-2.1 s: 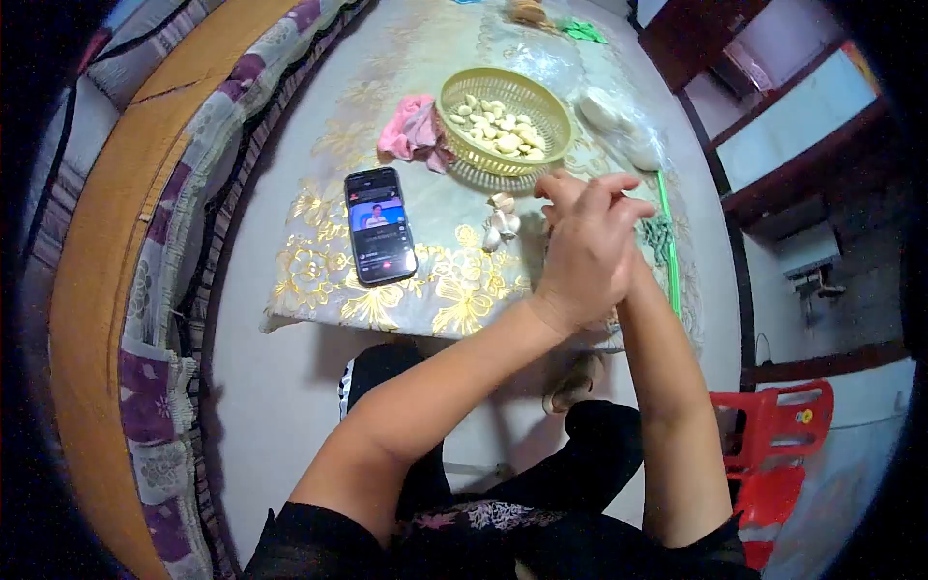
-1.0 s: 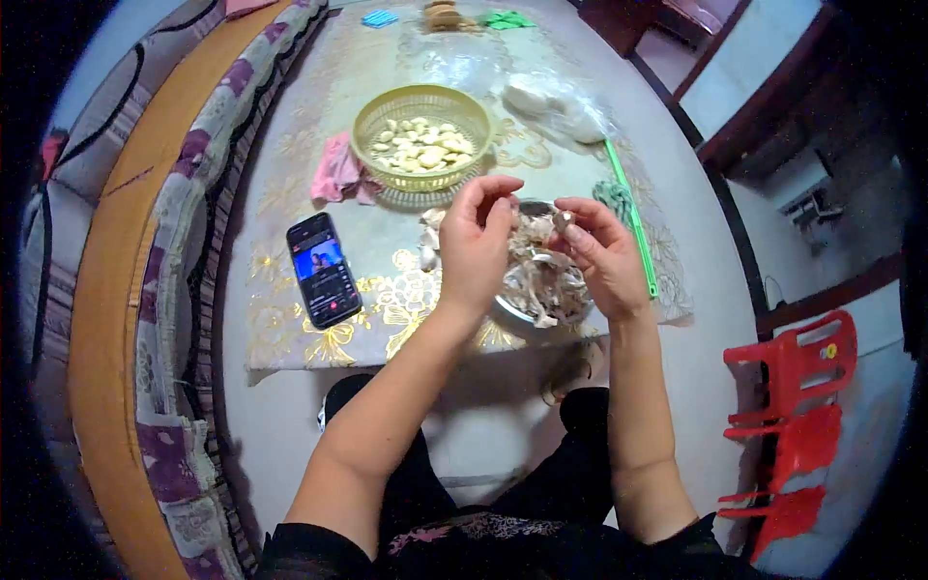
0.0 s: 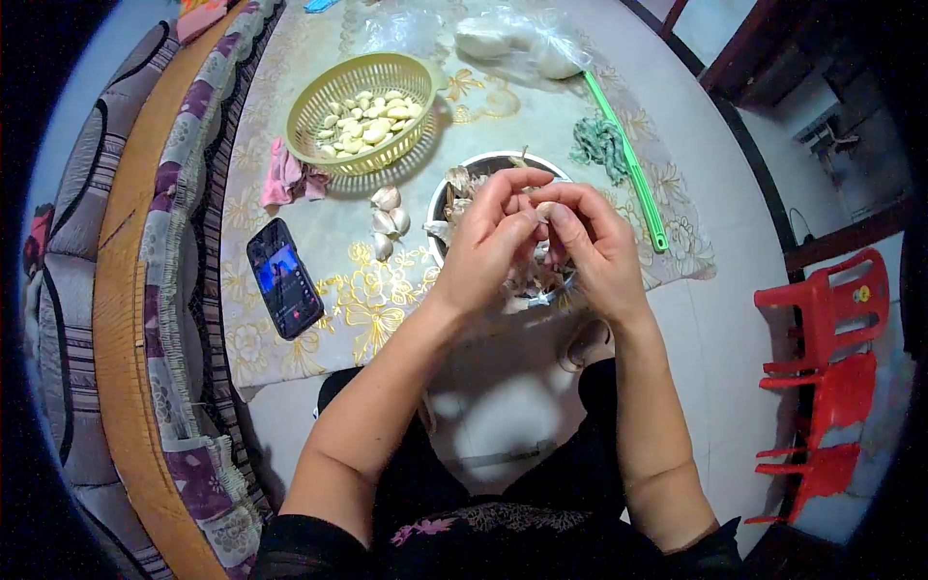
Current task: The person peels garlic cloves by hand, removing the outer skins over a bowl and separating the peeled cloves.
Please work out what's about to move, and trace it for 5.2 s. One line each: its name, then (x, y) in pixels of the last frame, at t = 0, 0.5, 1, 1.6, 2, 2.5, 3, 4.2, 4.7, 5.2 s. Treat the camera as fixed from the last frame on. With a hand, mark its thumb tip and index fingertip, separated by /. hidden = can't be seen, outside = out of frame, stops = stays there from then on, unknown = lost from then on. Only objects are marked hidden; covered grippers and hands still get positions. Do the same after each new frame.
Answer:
garlic clove: (544, 212) (543, 217) (542, 224) (564, 214) (553, 206) (551, 205) (547, 208) (554, 198) (547, 205) (549, 216)
left hand: (535, 209)/(545, 182) (540, 220)/(554, 175) (537, 229)/(549, 175) (538, 236)/(558, 188) (547, 213)/(553, 176) (546, 204)/(546, 179) (542, 207)/(543, 179) (517, 197)/(525, 177) (538, 207)/(540, 175) (539, 213)/(551, 166)
right hand: (555, 209)/(541, 200) (553, 198)/(538, 204) (560, 201)/(534, 216) (588, 190)/(557, 209) (571, 192)/(546, 205) (564, 197)/(554, 198) (558, 201)/(551, 201) (569, 200)/(556, 189) (551, 218)/(548, 203) (561, 214)/(553, 210)

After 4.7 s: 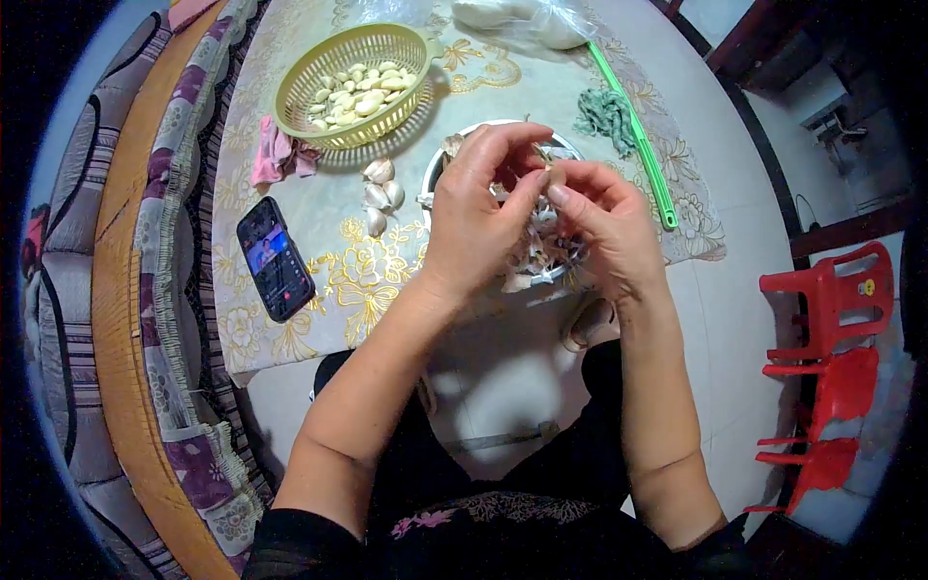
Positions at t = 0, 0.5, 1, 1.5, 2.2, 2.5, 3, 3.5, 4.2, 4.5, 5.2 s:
garlic clove: (551, 174) (553, 186) (587, 162) (556, 175) (556, 173) (577, 164) (568, 171) (553, 184) (566, 216) (564, 204) (562, 180)
left hand: (541, 176)/(544, 141) (542, 183)/(556, 131) (531, 165)/(532, 134) (545, 174)/(547, 134) (543, 184)/(550, 125) (542, 187)/(548, 130) (530, 169)/(539, 133) (533, 181)/(565, 139) (545, 189)/(584, 143) (513, 169)/(527, 148) (538, 181)/(549, 150)
right hand: (556, 188)/(552, 172) (567, 184)/(558, 180) (609, 164)/(590, 157) (572, 180)/(557, 168) (571, 177)/(563, 170) (596, 166)/(583, 160) (581, 169)/(568, 161) (564, 182)/(552, 180) (574, 210)/(563, 224) (574, 199)/(549, 189) (575, 181)/(565, 170)

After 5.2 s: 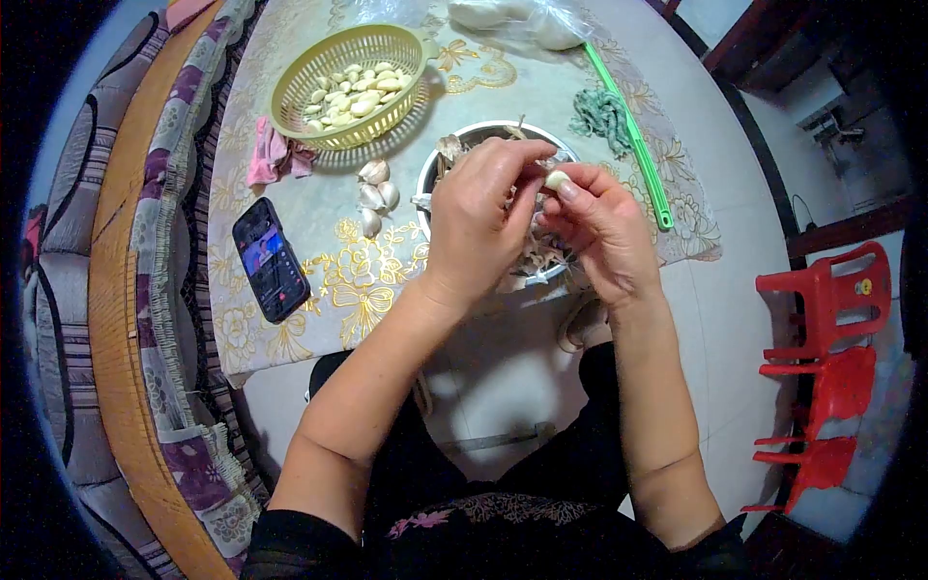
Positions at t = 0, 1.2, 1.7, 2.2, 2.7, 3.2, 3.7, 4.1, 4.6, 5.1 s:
garlic clove: (557, 180) (592, 151) (579, 168) (565, 175) (570, 192) (575, 211) (564, 212) (556, 193) (536, 184) (537, 183)
left hand: (533, 181)/(543, 150) (525, 165)/(525, 145) (511, 174)/(537, 154) (531, 187)/(548, 141) (549, 187)/(557, 155) (561, 192)/(586, 160) (540, 183)/(569, 163) (535, 176)/(548, 151) (507, 159)/(518, 132) (504, 152)/(518, 134)
right hand: (569, 181)/(559, 170) (611, 160)/(581, 144) (601, 169)/(568, 166) (585, 172)/(559, 175) (568, 176)/(559, 198) (597, 181)/(571, 221) (574, 201)/(558, 203) (575, 183)/(553, 173) (555, 191)/(537, 163) (554, 188)/(535, 164)

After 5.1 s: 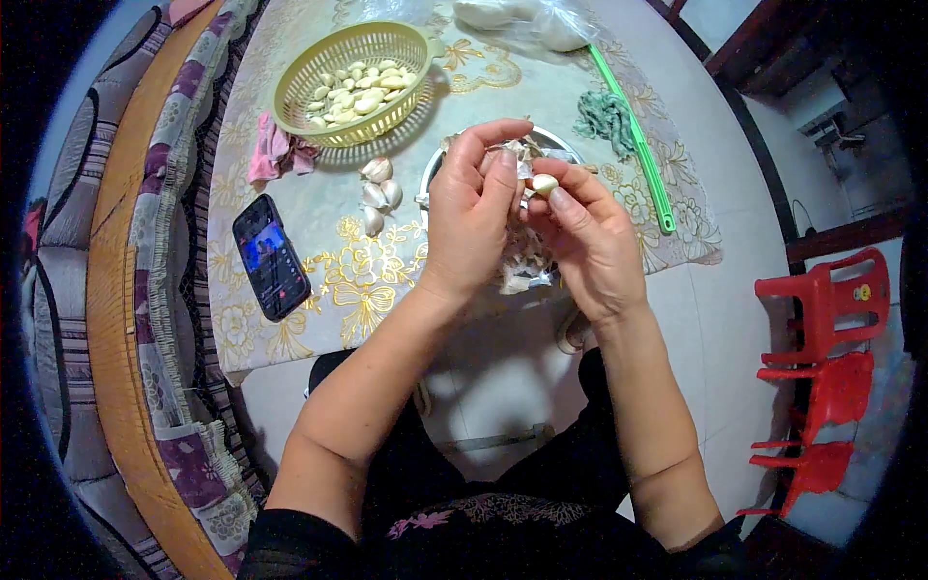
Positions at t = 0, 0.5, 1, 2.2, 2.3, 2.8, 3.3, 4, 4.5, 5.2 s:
garlic clove: (544, 184) (560, 178) (559, 181) (565, 183) (567, 183) (568, 190) (562, 190) (557, 189) (565, 206) (561, 185)
left hand: (511, 153)/(526, 135) (506, 150)/(531, 144) (515, 156)/(535, 151) (553, 187)/(550, 156) (557, 191)/(553, 157) (561, 198)/(554, 163) (542, 189)/(544, 157) (536, 187)/(542, 152) (530, 180)/(537, 151) (538, 175)/(540, 149)
right hand: (560, 189)/(542, 165) (582, 175)/(541, 167) (580, 178)/(543, 171) (584, 175)/(556, 173) (587, 174)/(560, 175) (586, 178)/(573, 188) (582, 179)/(566, 191) (575, 179)/(556, 177) (586, 189)/(552, 179) (565, 190)/(552, 174)

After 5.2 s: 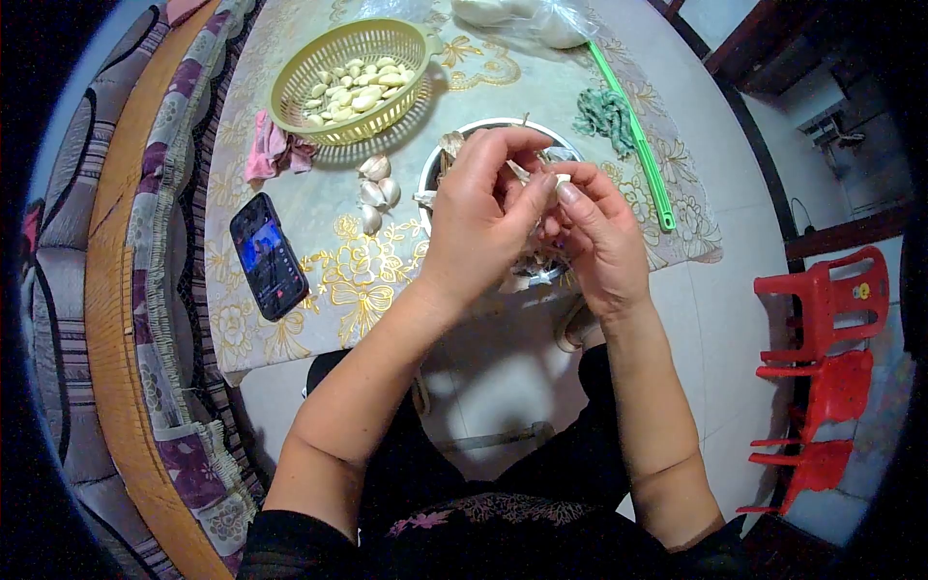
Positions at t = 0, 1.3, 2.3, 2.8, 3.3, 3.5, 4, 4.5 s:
garlic clove: (561, 183) (554, 184) (564, 186) (564, 182) (575, 180) (575, 184) (561, 191) (568, 201)
left hand: (539, 173)/(541, 147) (508, 155)/(524, 147) (557, 201)/(568, 135) (560, 201)/(573, 127) (552, 191)/(548, 112) (553, 189)/(547, 114) (548, 190)/(551, 122) (557, 198)/(561, 132)
right hand: (566, 188)/(552, 172) (581, 182)/(550, 165) (583, 179)/(556, 163) (581, 181)/(556, 162) (592, 173)/(564, 157) (592, 175)/(565, 158) (576, 181)/(551, 174) (583, 176)/(564, 181)

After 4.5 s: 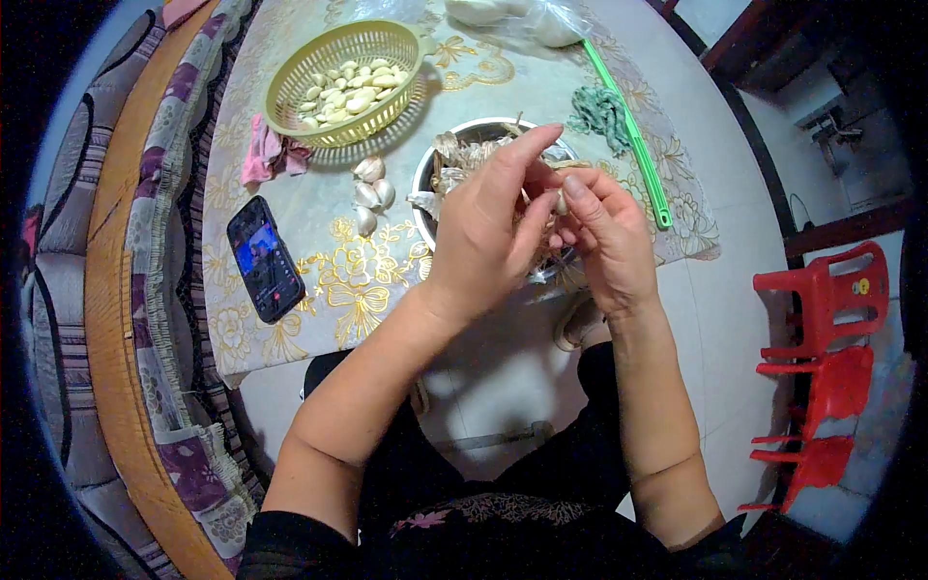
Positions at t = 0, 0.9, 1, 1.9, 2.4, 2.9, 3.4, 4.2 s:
garlic clove: (560, 200) (554, 189) (555, 189) (523, 116) hidden hidden hidden hidden
garlic clove: (365, 220) (365, 220) (365, 220) (365, 220) (365, 220) (358, 220) (343, 199) (482, 367)
left hand: (549, 197)/(551, 130) (526, 174)/(527, 155) (528, 179)/(531, 158) (514, 177)/(516, 129) (435, 152)/(406, 98) (439, 164)/(415, 119) (454, 191)/(428, 124) (478, 152)/(480, 129)
right hand: (574, 175)/(556, 180) (569, 182)/(545, 171) (570, 181)/(546, 170) (533, 112)/(528, 102) (344, 143)/(349, 135) (354, 203)/(353, 186) (338, 201)/(338, 180) (474, 402)/(423, 341)

